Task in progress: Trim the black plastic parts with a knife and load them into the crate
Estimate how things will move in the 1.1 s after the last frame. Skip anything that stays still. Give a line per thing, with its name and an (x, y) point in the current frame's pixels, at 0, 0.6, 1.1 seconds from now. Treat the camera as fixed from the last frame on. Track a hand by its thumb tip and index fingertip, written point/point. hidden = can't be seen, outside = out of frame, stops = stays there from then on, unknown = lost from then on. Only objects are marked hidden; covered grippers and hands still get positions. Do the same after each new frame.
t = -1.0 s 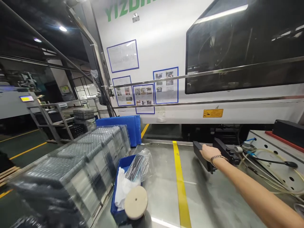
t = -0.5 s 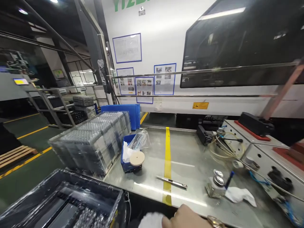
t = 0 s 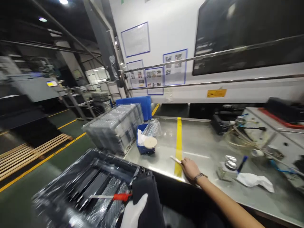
black plastic part: (148, 199) (155, 223) (152, 211)
slim utility knife: (178, 161) (189, 192) (176, 217)
left hand: (147, 194)/(145, 199) (155, 197)/(153, 199) (143, 186)/(150, 186)
right hand: (178, 167)/(180, 165) (194, 201)/(192, 202) (183, 222)/(175, 216)

